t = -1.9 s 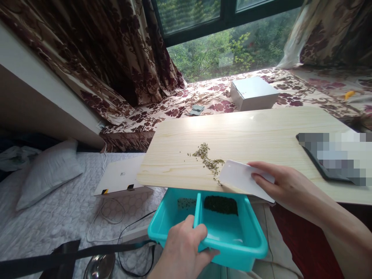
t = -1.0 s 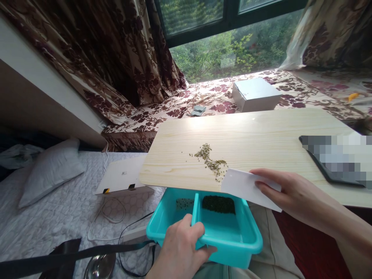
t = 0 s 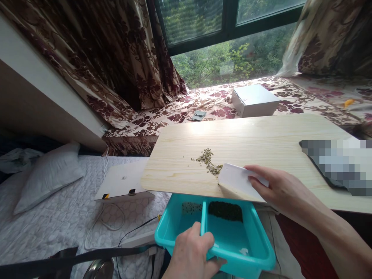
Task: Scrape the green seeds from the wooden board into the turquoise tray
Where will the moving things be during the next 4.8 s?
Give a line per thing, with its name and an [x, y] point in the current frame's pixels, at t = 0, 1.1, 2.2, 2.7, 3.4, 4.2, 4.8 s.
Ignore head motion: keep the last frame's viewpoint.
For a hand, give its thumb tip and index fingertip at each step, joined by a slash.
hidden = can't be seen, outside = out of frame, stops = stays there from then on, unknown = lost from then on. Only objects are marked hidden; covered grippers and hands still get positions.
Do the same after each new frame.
turquoise two-compartment tray: [213, 232] [213, 229] [211, 228] [208, 228] [205, 226] stops
white plastic scraper: [243, 181] [245, 180] [244, 184] [242, 185] [241, 188] [237, 187] [234, 188]
left hand: [216, 262]/[208, 253] [217, 262]/[207, 251] [216, 259]/[207, 249] [211, 255]/[202, 248] [208, 251]/[200, 248] stops
right hand: [252, 174]/[242, 169] [255, 174]/[244, 169] [256, 178]/[245, 172] [248, 176]/[240, 171] [248, 179]/[238, 175] [245, 181]/[235, 175] [242, 181]/[231, 175]

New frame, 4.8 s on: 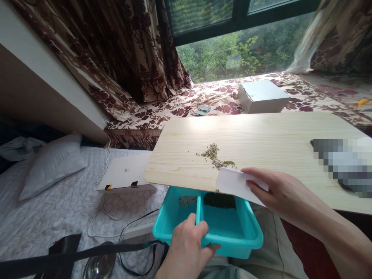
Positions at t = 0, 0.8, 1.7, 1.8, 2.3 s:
white plastic scraper: [242, 184] [253, 188] [246, 186] [246, 184] [251, 184]
right hand: [252, 177]/[239, 172] [264, 181]/[252, 175] [254, 178]/[244, 172] [254, 177]/[243, 171] [258, 179]/[247, 172]

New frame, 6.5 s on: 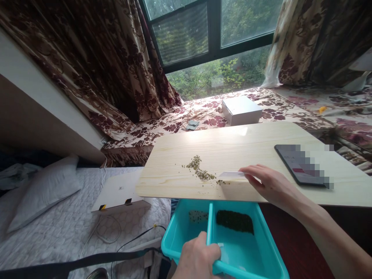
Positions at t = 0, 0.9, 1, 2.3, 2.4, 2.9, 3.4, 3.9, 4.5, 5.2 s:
turquoise two-compartment tray: [221, 239] [222, 242] [223, 242] [219, 240] [218, 240] [224, 242] [239, 244] [238, 244] [233, 241] [203, 235]
white plastic scraper: [235, 175] [244, 185] [245, 184] [235, 181] [237, 179] [225, 189] [226, 186] [228, 187] [213, 188] [235, 179]
left hand: outside/[214, 267] [227, 274]/[216, 267] [226, 274]/[217, 267] [222, 274]/[212, 268] [221, 273]/[212, 266] [230, 276]/[219, 263] outside/[236, 266] outside/[233, 263] [245, 277]/[229, 256] [205, 262]/[198, 259]
right hand: [248, 173]/[239, 172] [258, 181]/[247, 181] [256, 181]/[245, 182] [246, 178]/[236, 175] [247, 176]/[239, 173] [238, 187]/[230, 187] [236, 183]/[230, 186] [237, 185]/[232, 188] [223, 187]/[216, 190] [246, 177]/[238, 172]

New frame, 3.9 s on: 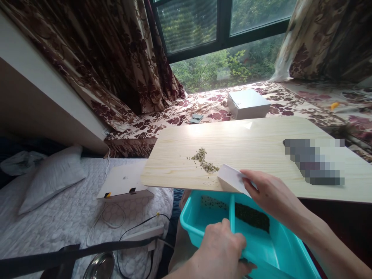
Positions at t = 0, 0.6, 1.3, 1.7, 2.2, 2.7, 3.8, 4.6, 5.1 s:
turquoise two-compartment tray: [242, 233] [237, 230] [207, 224] [207, 224] [207, 224] [207, 223] [207, 224] [202, 222] [202, 221]
white plastic scraper: [235, 180] [219, 180] [241, 172] [241, 174] [246, 178] [245, 181] [243, 178] [224, 177] [249, 179]
left hand: [254, 273]/[237, 250] [249, 263]/[233, 244] [209, 248]/[202, 245] [209, 250]/[202, 247] [209, 249]/[202, 246] [209, 249]/[203, 247] [210, 248]/[202, 247] [207, 244]/[197, 241] [207, 243]/[197, 241]
right hand: [245, 177]/[238, 180] [230, 179]/[222, 182] [254, 170]/[245, 166] [253, 171]/[243, 167] [259, 177]/[249, 172] [257, 179]/[247, 175] [257, 177]/[247, 174] [234, 173]/[226, 170] [257, 176]/[249, 172]

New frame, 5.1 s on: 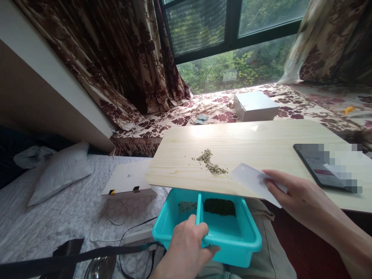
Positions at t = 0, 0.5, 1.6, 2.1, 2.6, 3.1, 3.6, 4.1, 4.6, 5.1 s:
white plastic scraper: [257, 183] [258, 183] [244, 178] [245, 178] [251, 186] [249, 183] [245, 181] [244, 183] [243, 186] [241, 182]
left hand: [211, 247]/[202, 244] [217, 256]/[207, 248] [217, 254]/[210, 245] [219, 254]/[209, 244] [219, 254]/[209, 245] [219, 253]/[209, 246] [217, 253]/[207, 245] [216, 254]/[206, 246] [212, 251]/[202, 245] [210, 251]/[200, 244]
right hand: [266, 180]/[257, 175] [267, 174]/[259, 171] [249, 167]/[242, 169] [250, 168]/[244, 170] [254, 174]/[248, 174] [255, 171]/[248, 172] [249, 170]/[244, 171] [248, 172]/[242, 173] [248, 174]/[241, 174] [244, 172]/[237, 172]

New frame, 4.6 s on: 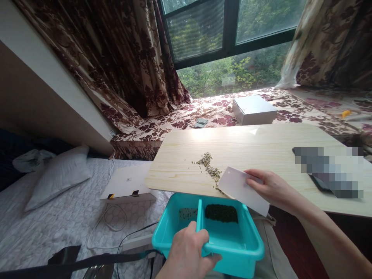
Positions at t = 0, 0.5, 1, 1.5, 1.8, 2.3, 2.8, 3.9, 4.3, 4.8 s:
turquoise two-compartment tray: [208, 231] [206, 230] [205, 229] [208, 231] [210, 231] [210, 231] [209, 230] [207, 230] [206, 230] [201, 225]
white plastic scraper: [243, 190] [241, 186] [233, 185] [245, 185] [243, 185] [241, 183] [238, 185] [238, 190] [235, 187] [233, 194]
left hand: [213, 258]/[203, 252] [211, 258]/[201, 251] [210, 257]/[200, 250] [213, 257]/[202, 252] [215, 259]/[204, 252] [215, 259]/[204, 250] [215, 260]/[205, 250] [212, 256]/[202, 250] [212, 257]/[201, 249] [207, 256]/[197, 244]
right hand: [248, 178]/[241, 178] [244, 176]/[237, 176] [236, 176]/[230, 174] [250, 175]/[244, 171] [249, 174]/[241, 171] [245, 172]/[238, 170] [242, 174]/[235, 172] [242, 178]/[235, 177] [239, 176]/[232, 174] [235, 180]/[227, 179]

